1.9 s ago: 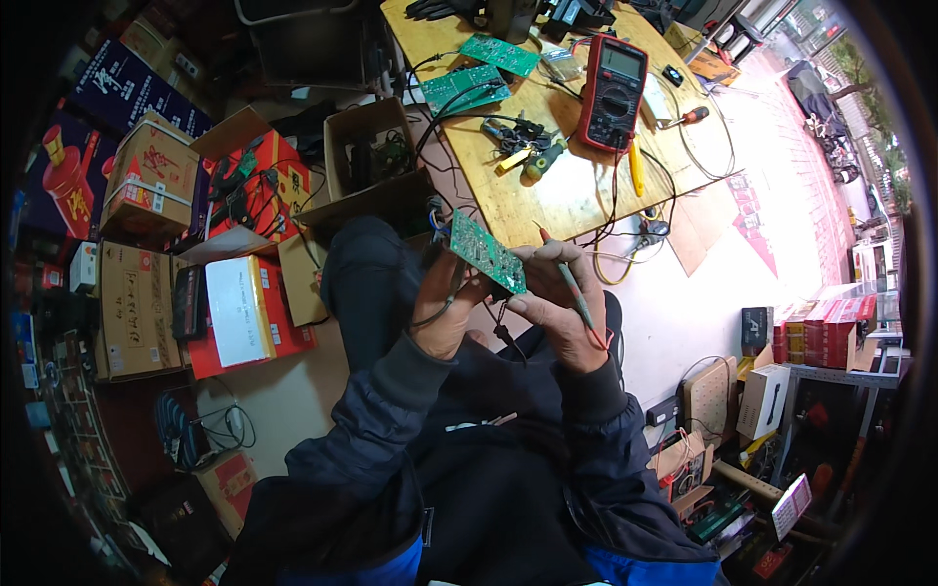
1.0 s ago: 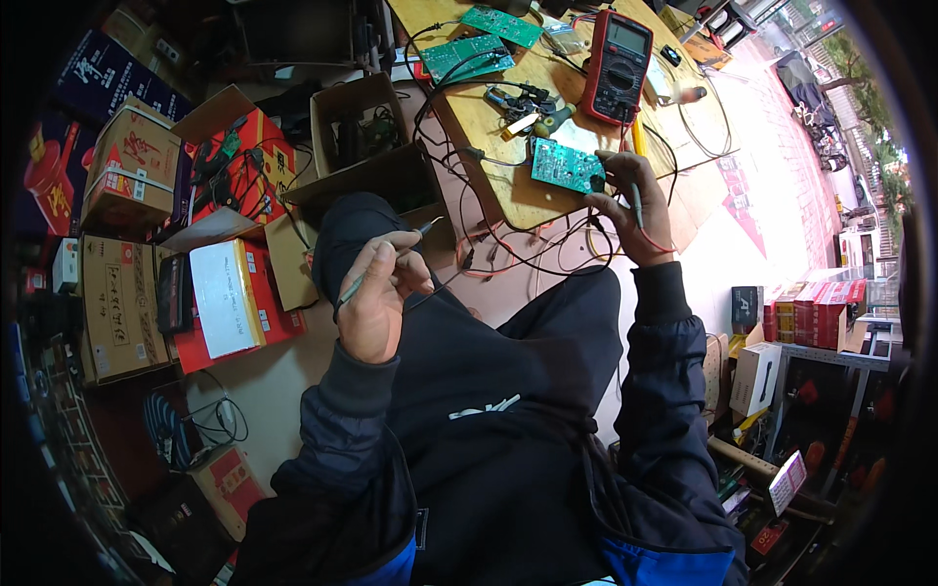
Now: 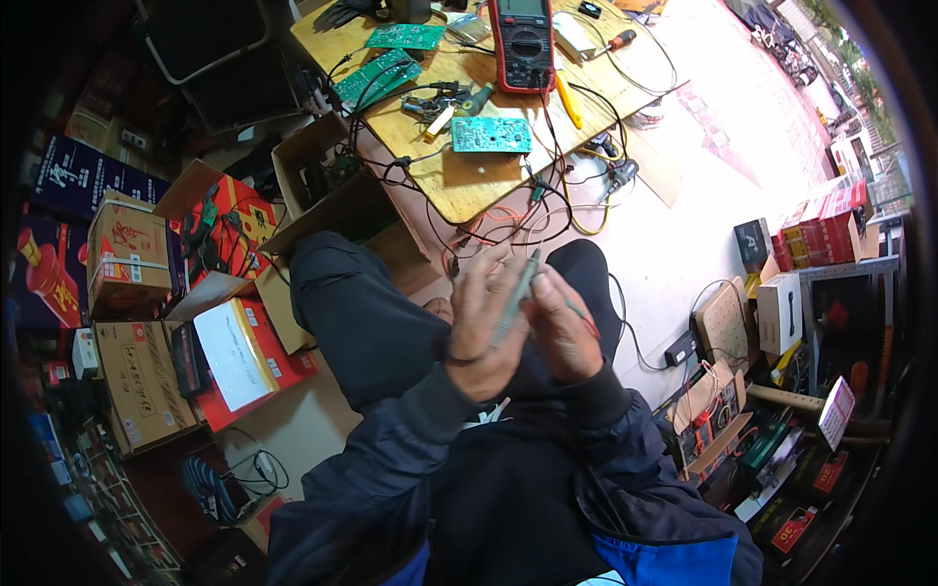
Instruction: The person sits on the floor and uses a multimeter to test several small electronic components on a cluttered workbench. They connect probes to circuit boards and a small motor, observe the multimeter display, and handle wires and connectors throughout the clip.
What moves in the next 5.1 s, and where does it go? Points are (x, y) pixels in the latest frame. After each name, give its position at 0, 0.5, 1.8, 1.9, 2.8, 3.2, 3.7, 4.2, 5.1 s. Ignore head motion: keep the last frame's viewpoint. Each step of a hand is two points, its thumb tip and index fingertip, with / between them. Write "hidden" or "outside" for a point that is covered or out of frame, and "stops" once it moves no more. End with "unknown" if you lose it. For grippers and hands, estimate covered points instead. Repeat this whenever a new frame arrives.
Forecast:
black power cord with plug: (399, 161) (399, 161) (367, 150) (368, 148) (375, 163) (388, 162) (345, 233) (394, 284) (711, 256)
grey test probe with red lead: (558, 293) (696, 218) (609, 54) (609, 58) (613, 93) stops
grey test probe with black lead: (514, 297) (678, 184) hidden hidden (591, 90) stops
left hand: (525, 309)/(515, 254) (512, 330)/(509, 304) (375, 162)/(374, 153) (374, 162)/(374, 152) (377, 115)/(383, 95) (355, 202)/(370, 181) (373, 244)/(390, 231) (282, 272)/(311, 257) (375, 278)/(362, 266)
right hand: (538, 275)/(513, 263) (665, 197)/(656, 180) (621, 70)/(604, 41) (625, 55)/(618, 57) (383, 243)/(395, 176) (384, 219)/(375, 207) (400, 295)/(391, 257) (514, 259)/(492, 265) (686, 257)/(668, 237)

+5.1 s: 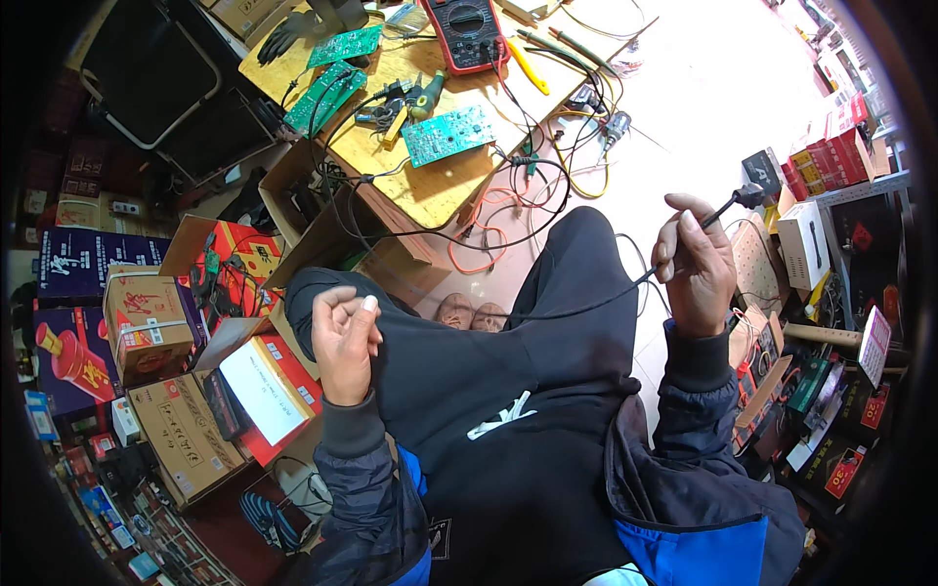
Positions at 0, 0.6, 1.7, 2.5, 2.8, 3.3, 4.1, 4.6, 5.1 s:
black power cord with plug: (718, 214) (661, 203) (604, 218) (609, 233) (611, 236) (589, 238) (542, 250) (550, 257) (531, 277)
left hand: (368, 301)/(355, 290) (589, 252)/(578, 204) (564, 271)/(569, 247) (569, 284)/(583, 252) (569, 286)/(587, 261) (547, 288)/(566, 268) (504, 284)/(517, 270) (520, 295)/(529, 283) (505, 285)/(515, 270)
right hand: (691, 215)/(667, 196) (607, 252)/(594, 239) (627, 220)/(607, 216) (625, 226)/(617, 215) (629, 228)/(619, 212) (606, 228)/(593, 209) (571, 230)/(549, 229) (573, 237)/(537, 226) (523, 297)/(517, 262)

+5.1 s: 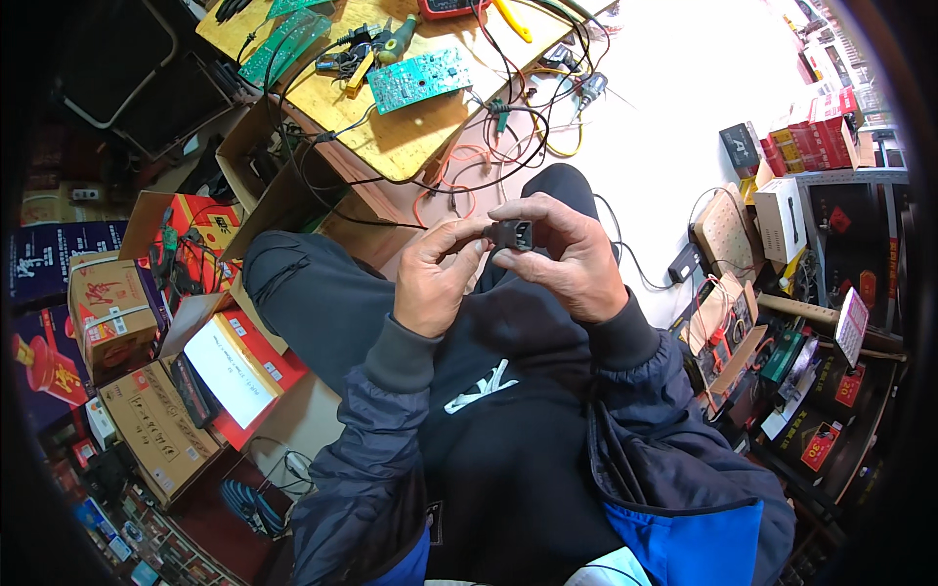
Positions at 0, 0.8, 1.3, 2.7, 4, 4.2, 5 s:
black power cord with plug: (510, 234) (536, 233) (544, 236) (318, 223) (339, 232) (342, 231) (373, 229)
left hand: (481, 244)/(491, 227) (503, 249)/(507, 234) (502, 251)/(508, 237) (337, 238)/(331, 208) (356, 231)/(362, 220) (356, 231)/(362, 220) (394, 235)/(401, 224)
right hand: (504, 256)/(496, 217) (535, 250)/(549, 221) (538, 248)/(556, 221) (550, 137)/(551, 120) (600, 140)/(605, 142) (623, 151)/(624, 151) (635, 184)/(640, 158)

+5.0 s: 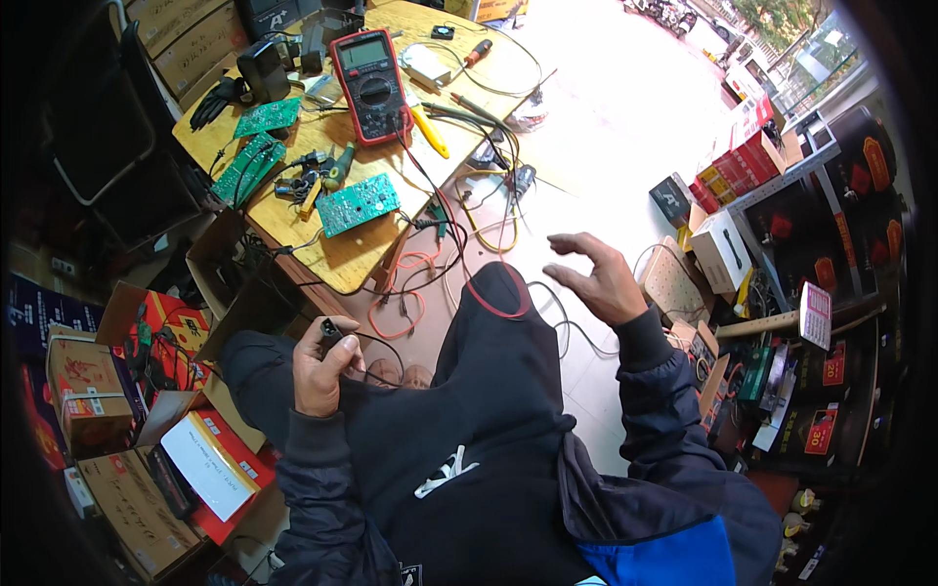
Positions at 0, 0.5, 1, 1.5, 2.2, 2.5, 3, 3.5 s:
black power cord with plug: (330, 334) (327, 334) (336, 333) (346, 328) (347, 340) (358, 341) stops
grey test probe with red lead: (476, 108) (463, 110) (491, 96) (587, 191) (431, 372) (429, 374) (436, 363) (443, 356)
grey test probe with black lead: (456, 114) (449, 116) (479, 104) (558, 175) (377, 366) (375, 373) (382, 367) (391, 367)
left hand: (347, 338)/(353, 329) (348, 336)/(350, 326) (360, 332)/(362, 319) (369, 330)/(361, 304) (376, 342)/(363, 331) (382, 344)/(368, 320) (381, 340)/(363, 301) (385, 346)/(375, 309)
right hand: (550, 266)/(554, 242) (470, 122)/(481, 111) (478, 117)/(483, 113) (570, 196)/(550, 170) (424, 393)/(409, 380) (422, 393)/(407, 386) (429, 381)/(414, 375) (437, 373)/(422, 370)

